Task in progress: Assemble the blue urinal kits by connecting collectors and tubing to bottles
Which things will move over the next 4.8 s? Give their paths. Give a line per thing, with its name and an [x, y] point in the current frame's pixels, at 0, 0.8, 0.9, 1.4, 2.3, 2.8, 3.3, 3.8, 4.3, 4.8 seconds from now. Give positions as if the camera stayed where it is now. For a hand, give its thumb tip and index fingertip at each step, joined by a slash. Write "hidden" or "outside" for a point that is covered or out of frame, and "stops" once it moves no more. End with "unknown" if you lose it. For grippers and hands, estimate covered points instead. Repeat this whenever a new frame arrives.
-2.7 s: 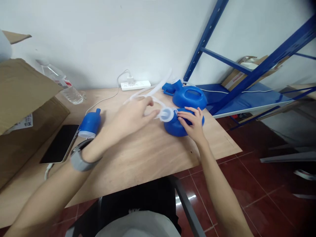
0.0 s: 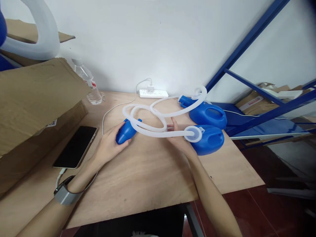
blue collector cup with handle: [126, 132] [127, 139] [128, 138] [132, 139] [136, 141] [132, 140] [133, 143] [131, 141] stops
white corrugated tube with cap: [147, 130] [154, 129] [155, 131] [159, 131] [161, 131] [163, 132] [164, 133] [166, 133] stops
left hand: [129, 139]/[125, 122] [124, 145]/[134, 133] [124, 145]/[134, 133] [128, 144]/[132, 131] [133, 147]/[130, 127] [125, 132]/[125, 122] [131, 150]/[126, 134] [129, 140]/[126, 129] [127, 139]/[122, 134] [129, 147]/[120, 137]
right hand: [166, 134]/[169, 117] [159, 142]/[154, 138] [159, 143]/[154, 139] [159, 143]/[154, 139] [156, 146]/[151, 140] [153, 152]/[154, 147] [152, 152]/[156, 148] [152, 147]/[150, 140] [155, 145]/[154, 142] [156, 146]/[156, 145]

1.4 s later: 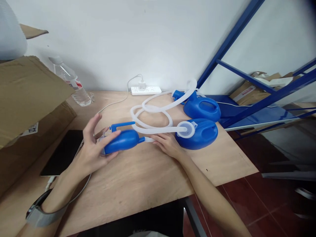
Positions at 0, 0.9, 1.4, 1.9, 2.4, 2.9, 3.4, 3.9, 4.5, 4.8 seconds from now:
blue collector cup with handle: [122, 140] [126, 142] [124, 140] [124, 144] [123, 142] [120, 141] [121, 143] [124, 149] [124, 143] [124, 143]
left hand: [119, 145]/[121, 132] [125, 148]/[118, 128] [114, 134]/[116, 123] [122, 151]/[116, 135] [120, 142]/[117, 130] [118, 141]/[113, 135] [121, 148]/[111, 138] [124, 155]/[120, 141] [123, 143]/[118, 134] [123, 143]/[119, 134]
right hand: [153, 141]/[148, 137] [150, 145]/[145, 138] [147, 150]/[149, 146] [146, 151]/[151, 146] [145, 146]/[144, 139] [148, 144]/[147, 140] [150, 145]/[150, 143] [149, 147]/[153, 148] [146, 147]/[149, 145] [147, 145]/[149, 142]

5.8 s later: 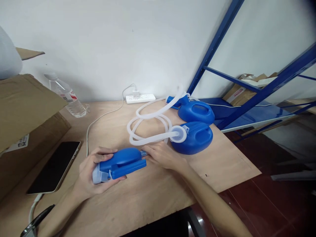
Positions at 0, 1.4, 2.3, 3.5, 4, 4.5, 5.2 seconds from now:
blue collector cup with handle: [120, 164] [107, 148] [112, 150] [118, 154] [117, 153] [124, 164] [126, 165]
white corrugated tube with cap: [149, 138] [150, 135] [149, 136] [150, 136] [150, 134] [147, 129] [149, 127]
left hand: [122, 172]/[112, 157] [109, 155]/[99, 141] [112, 155]/[104, 144] [117, 161]/[109, 146] [116, 161]/[106, 145] [118, 173]/[117, 162] [121, 177]/[120, 162]
right hand: [141, 156]/[141, 152] [143, 151]/[144, 141] [143, 151]/[141, 143] [160, 146]/[151, 145] [147, 144]/[137, 143] [138, 144]/[137, 147] [134, 148]/[138, 148]

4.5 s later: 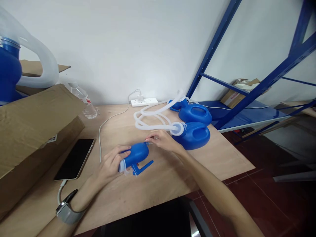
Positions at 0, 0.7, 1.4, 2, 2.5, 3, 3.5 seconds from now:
left hand: [130, 162]/[130, 153] [133, 165]/[132, 153] [131, 159]/[122, 146] [131, 162]/[124, 149] [133, 165]/[128, 153] [131, 164]/[128, 153] [130, 160]/[125, 149]
right hand: [145, 140]/[144, 142] [141, 143]/[145, 144] [152, 141]/[149, 136] [148, 144]/[144, 138] [147, 141]/[146, 141] [145, 138]/[146, 144] [145, 137]/[142, 142]

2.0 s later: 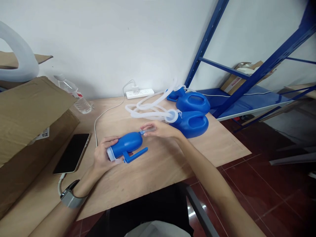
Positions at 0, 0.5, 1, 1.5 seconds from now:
right hand: [143, 136]/[139, 130] [142, 133]/[141, 133] [140, 130]/[141, 136] [139, 129]/[137, 134]

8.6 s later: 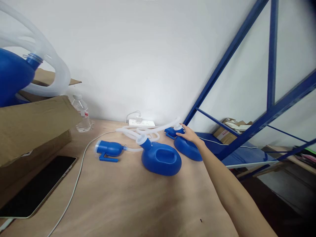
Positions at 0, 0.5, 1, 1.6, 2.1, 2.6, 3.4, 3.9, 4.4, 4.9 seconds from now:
blue urinal bottle: [161, 158] [161, 158] [161, 158] [160, 161] [160, 161] [177, 153] [174, 161] [188, 160] [195, 157] [204, 152]
blue collector cup with handle: [110, 149] [110, 149] [110, 149] [108, 150] [112, 148] [115, 147] [139, 145] [168, 147] [176, 149] [186, 152]
white corrugated tube with cap: [136, 134] [136, 134] [136, 134] [139, 131] [138, 133] [146, 134] [150, 136] [157, 133] [175, 142] [208, 159]
blue urinal bottle with tube and collector: [189, 147] [199, 159] [218, 187] [195, 158] [205, 164] [276, 213] outside [227, 216] [209, 210] [168, 193]
right hand: [177, 133]/[180, 124] [184, 139]/[188, 137] [197, 159]/[199, 152] [185, 131]/[183, 139] [201, 137]/[203, 138] [260, 156]/[251, 157] [234, 203]/[224, 186] [215, 167]/[213, 166] [193, 169]/[195, 164] [146, 153]/[154, 151]

